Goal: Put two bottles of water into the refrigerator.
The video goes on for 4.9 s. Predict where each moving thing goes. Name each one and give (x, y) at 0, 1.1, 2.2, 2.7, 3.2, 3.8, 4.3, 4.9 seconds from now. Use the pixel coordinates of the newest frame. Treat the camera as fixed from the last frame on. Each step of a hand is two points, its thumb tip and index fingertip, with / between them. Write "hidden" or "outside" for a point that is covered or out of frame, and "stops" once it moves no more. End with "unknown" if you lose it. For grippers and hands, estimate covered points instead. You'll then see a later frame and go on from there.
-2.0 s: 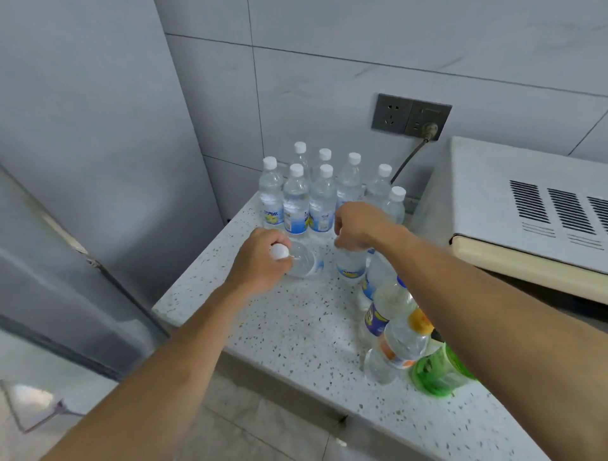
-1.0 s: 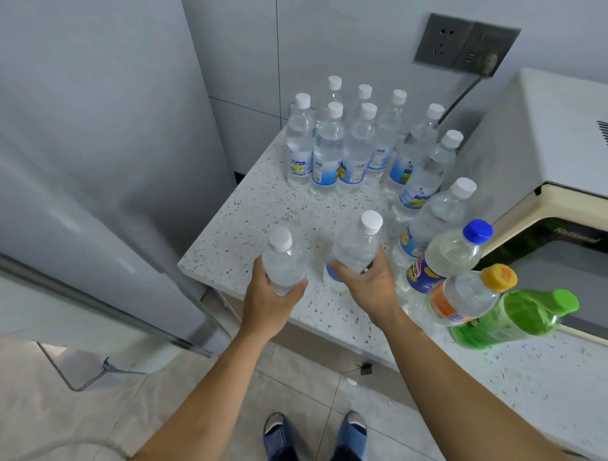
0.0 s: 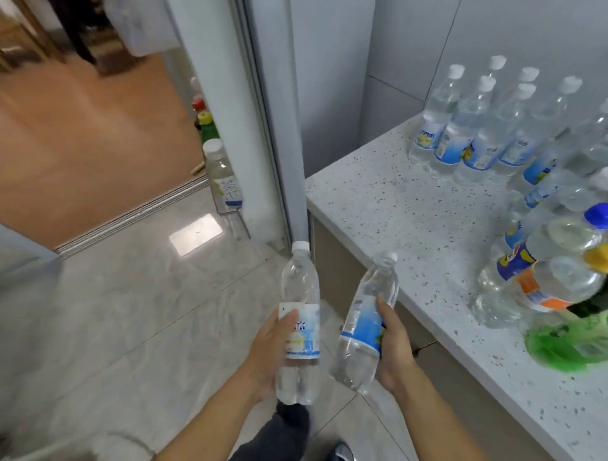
clear water bottle with white cap and blue label: (299, 325) outside (75, 145) (110, 70) (163, 13) outside outside outside
clear water bottle with white cap and blue label: (366, 323) (12, 291) (109, 137) (128, 76) (176, 21) outside outside outside
left hand: (297, 315)/(302, 315) outside (81, 144)/(93, 151) (119, 71)/(129, 76) (171, 15)/(180, 19) outside outside outside
right hand: (373, 301)/(353, 308) (26, 273)/(53, 281) (120, 135)/(137, 149) (143, 76)/(156, 89) (192, 22)/(201, 31) outside outside outside

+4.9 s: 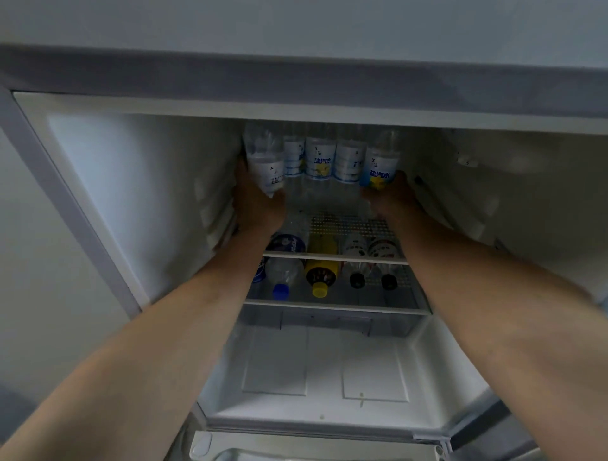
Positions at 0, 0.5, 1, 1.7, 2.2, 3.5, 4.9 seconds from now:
clear water bottle with white cap and blue label: (267, 171) (266, 175) (257, 168) (253, 168) (253, 168) hidden hidden
left hand: (283, 188)/(249, 159) (295, 197)/(266, 193) (281, 191)/(276, 194) (284, 202)/(286, 189) (327, 258)/(323, 247) outside outside
right hand: (360, 187)/(385, 175) (361, 184)/(390, 171) (372, 190)/(391, 179) (371, 210)/(378, 195) (398, 275)/(403, 263) unknown

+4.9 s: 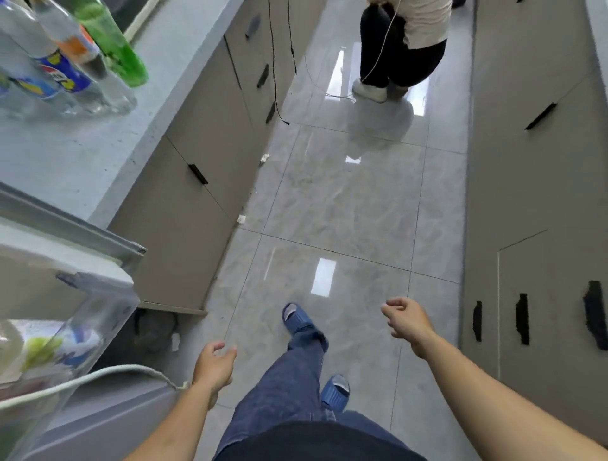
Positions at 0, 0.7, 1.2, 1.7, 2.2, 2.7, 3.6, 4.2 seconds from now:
clear water bottle with white cap and blue label: hidden outside outside outside outside outside (8, 170) (27, 190)
clear water bottle with white cap and blue label: hidden outside outside outside outside outside (31, 118) (48, 131)
left hand: (232, 350)/(225, 346) (219, 241)/(214, 243) (218, 241)/(214, 252) (132, 188)/(123, 192) outside outside outside (24, 132)/outside
right hand: (383, 308)/(386, 306) (337, 194)/(341, 195) (281, 149)/(282, 150) (134, 135)/(130, 135) outside outside outside (38, 119)/(23, 99)

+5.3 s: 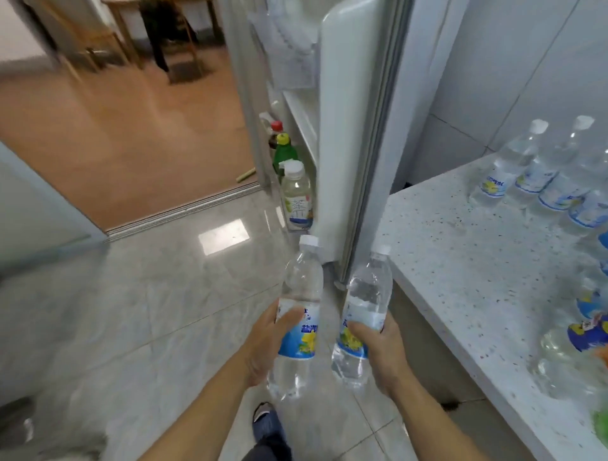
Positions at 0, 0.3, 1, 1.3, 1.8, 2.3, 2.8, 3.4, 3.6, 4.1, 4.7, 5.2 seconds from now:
clear water bottle with white cap and blue label: (297, 318) (203, 306) (65, 205) (96, 152) (159, 102) (193, 53) (237, 13) outside outside outside outside outside
clear water bottle with white cap and blue label: (363, 317) (270, 297) (126, 201) (150, 154) (199, 107) (219, 64) (265, 21) outside outside outside outside outside
left hand: (304, 309)/(305, 306) (200, 289)/(218, 294) (68, 199)/(63, 189) (108, 153)/(95, 138) (166, 102)/(163, 93) (199, 48)/(204, 50) (247, 19)/(245, 7) outside outside outside (325, 7)/outside (335, 5)/(341, 0)
right hand: (348, 328)/(349, 311) (250, 310)/(258, 289) (101, 205)/(120, 196) (131, 155)/(145, 150) (187, 105)/(203, 106) (215, 65)/(230, 69) (266, 26)/(278, 24) outside outside outside (332, 9)/(347, 8) (344, 9)/(360, 6)

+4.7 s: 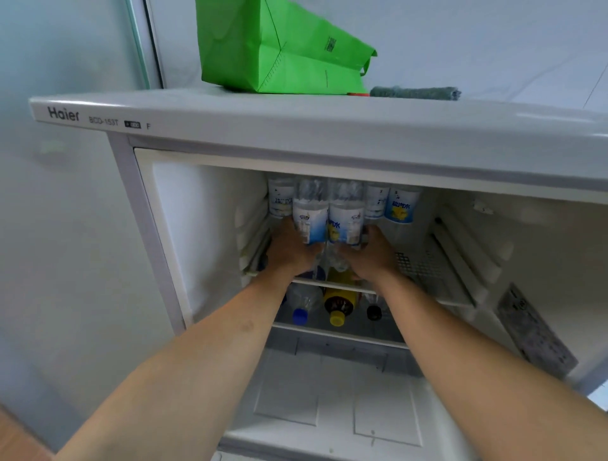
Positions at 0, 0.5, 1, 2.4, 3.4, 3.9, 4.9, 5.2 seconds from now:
clear water bottle with white cap and blue label: (311, 219) (312, 209) (311, 204) (298, 210) hidden hidden hidden hidden
clear water bottle with white cap and blue label: (346, 221) (344, 213) (341, 208) (329, 213) hidden hidden hidden hidden
left hand: (326, 244)/(313, 226) (329, 232)/(323, 221) (315, 236)/(316, 224) (282, 290)/(292, 304) outside outside outside outside
right hand: (336, 242)/(354, 232) (334, 231)/(350, 219) (337, 229)/(351, 216) (360, 293)/(360, 295) unknown

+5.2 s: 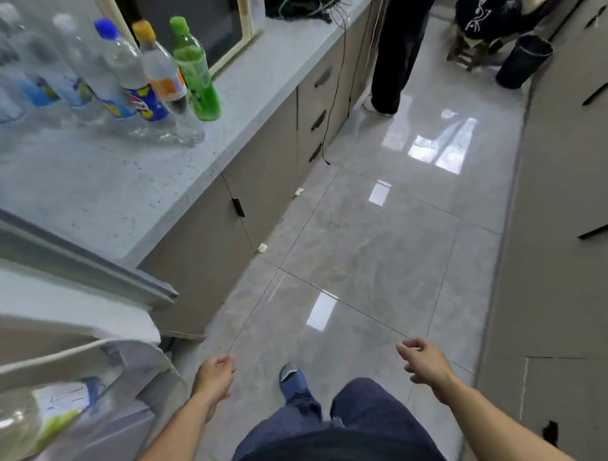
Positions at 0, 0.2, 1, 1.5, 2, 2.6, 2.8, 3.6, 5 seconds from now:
clear water bottle with white cap and blue label: hidden outside outside outside outside (8, 189) (47, 200) (67, 218) outside
clear water bottle with white cap and blue label: (59, 74) (59, 74) (59, 74) (59, 74) (72, 90) (59, 127) (67, 157) (109, 168) (240, 390)
left hand: (229, 360)/(234, 366) (240, 323)/(244, 330) (157, 197)/(157, 198) outside outside outside outside (85, 174)/(50, 193) outside
right hand: (399, 348)/(401, 352) (392, 313)/(396, 316) (210, 165)/(209, 165) outside (5, 25)/(12, 27) outside outside/(7, 88) (84, 162)/(78, 138) (253, 413)/(241, 419)

